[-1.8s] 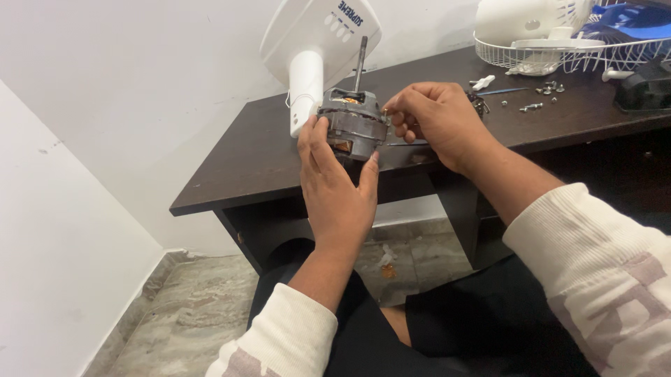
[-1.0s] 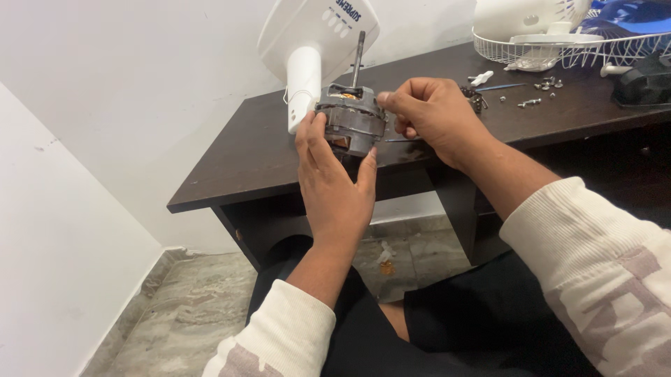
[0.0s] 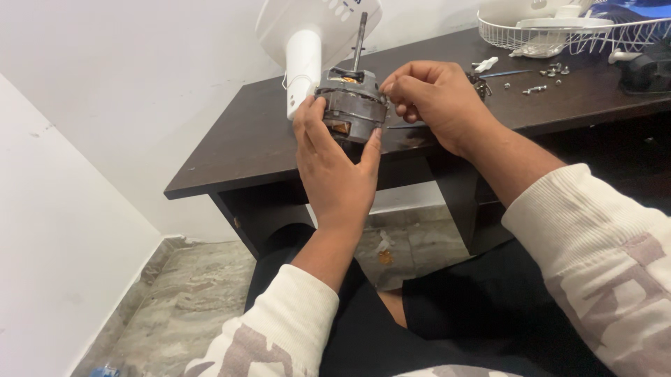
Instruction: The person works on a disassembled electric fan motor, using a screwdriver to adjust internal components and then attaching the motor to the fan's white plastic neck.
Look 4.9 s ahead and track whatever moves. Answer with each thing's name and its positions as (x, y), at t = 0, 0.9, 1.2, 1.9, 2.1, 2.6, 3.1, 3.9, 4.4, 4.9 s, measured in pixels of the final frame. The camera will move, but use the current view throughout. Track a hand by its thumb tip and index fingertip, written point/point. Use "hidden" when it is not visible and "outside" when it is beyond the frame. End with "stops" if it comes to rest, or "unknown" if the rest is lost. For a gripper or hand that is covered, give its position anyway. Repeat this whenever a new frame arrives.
right hand: (389, 84)/(388, 93) (389, 78)/(401, 95) (404, 80)/(402, 92) (408, 85)/(397, 94) (406, 83)/(393, 92) (408, 82)/(392, 90) (416, 83)/(400, 95) (413, 84)/(396, 94) (412, 83)/(397, 95) (408, 85)/(392, 94)

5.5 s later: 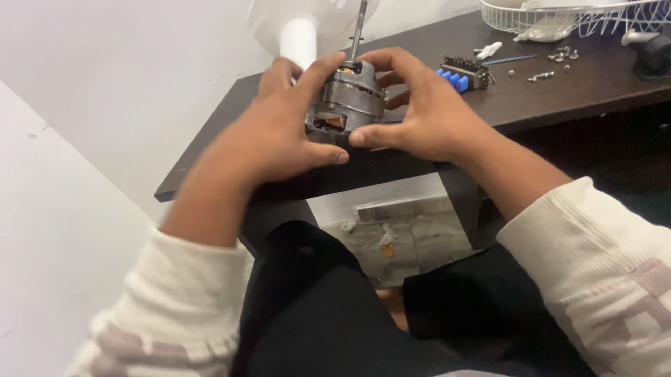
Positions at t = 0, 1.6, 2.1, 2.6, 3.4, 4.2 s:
white plastic fan base with neck: (302, 23) hidden (272, 78) (239, 77) (254, 82) hidden
left hand: (339, 161)/(337, 59) (364, 167)/(324, 67) (353, 138)/(330, 64) unknown

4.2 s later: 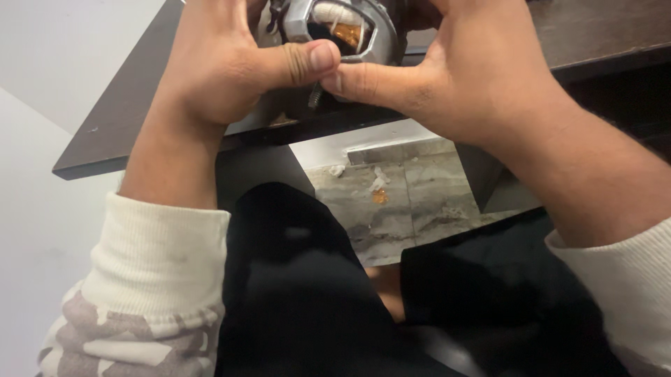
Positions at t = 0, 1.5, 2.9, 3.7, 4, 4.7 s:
left hand: (338, 69)/(319, 3) (376, 84)/outside (380, 90)/outside (373, 80)/outside (364, 91)/outside (350, 112)/(255, 5)
right hand: (332, 82)/(358, 12) (339, 93)/outside outside (308, 65)/outside (304, 73)/outside (321, 70)/outside

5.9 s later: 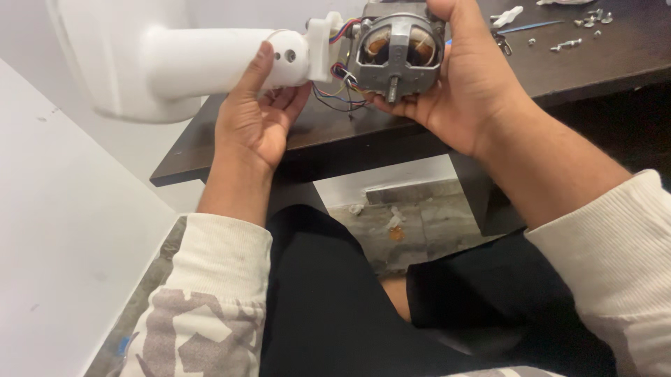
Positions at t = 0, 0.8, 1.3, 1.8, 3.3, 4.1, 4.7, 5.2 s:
grey metal fan motor: (398, 50) (378, 43) (376, 34) hidden (388, 0) stops
white plastic fan base with neck: (178, 60) (174, 50) (151, 56) (136, 58) (133, 41) (145, 12) (147, 8) outside
thin blue screwdriver: (442, 95) (442, 95) (442, 95) (442, 95) (324, 33) (337, 50) (339, 55) (340, 59)
left hand: (267, 50)/(269, 48) (262, 46)/(255, 42) (267, 28)/(266, 28) (273, 39)/(270, 30) (285, 49)/(274, 39) (299, 49)/(273, 33) (306, 53)/(275, 31) (311, 60)/(284, 34)
right hand: outside/(374, 30) (370, 25)/(401, 36) (376, 2)/(381, 18) unknown

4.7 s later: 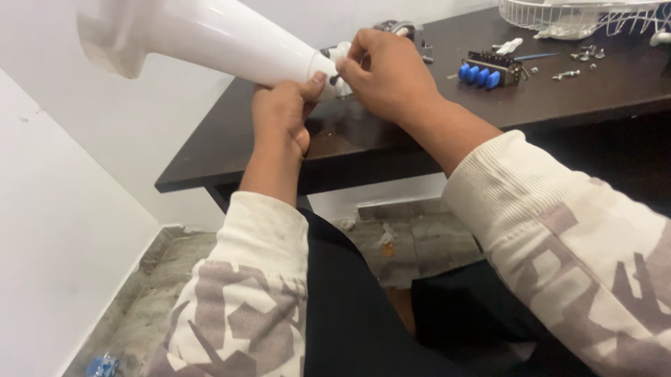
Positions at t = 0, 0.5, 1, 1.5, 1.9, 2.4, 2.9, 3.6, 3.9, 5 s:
white plastic fan base with neck: (194, 34) (209, 12) (213, 11) (227, 20) (217, 15) (216, 17) (217, 15) (218, 12) (216, 13) (234, 27)
thin blue screwdriver: (347, 78) (347, 82) (350, 81) (355, 79) (354, 77) (356, 80) (356, 81) (362, 73) (369, 71) (363, 78)
left hand: (322, 75)/(295, 56) (326, 80)/(302, 59) (332, 78)/(309, 62) (335, 71)/(306, 57) (330, 69)/(298, 56) (332, 70)/(295, 57) (333, 71)/(299, 59) (333, 68)/(301, 56) (330, 66)/(294, 52) (339, 76)/(312, 61)
right hand: (344, 59)/(358, 62) (358, 62)/(368, 83) (359, 69)/(369, 84) (369, 67)/(366, 82) (359, 74)/(359, 80) (368, 68)/(371, 92) (365, 67)/(369, 93) (355, 76)/(360, 79) (360, 81)/(349, 81) (358, 84)/(361, 76)

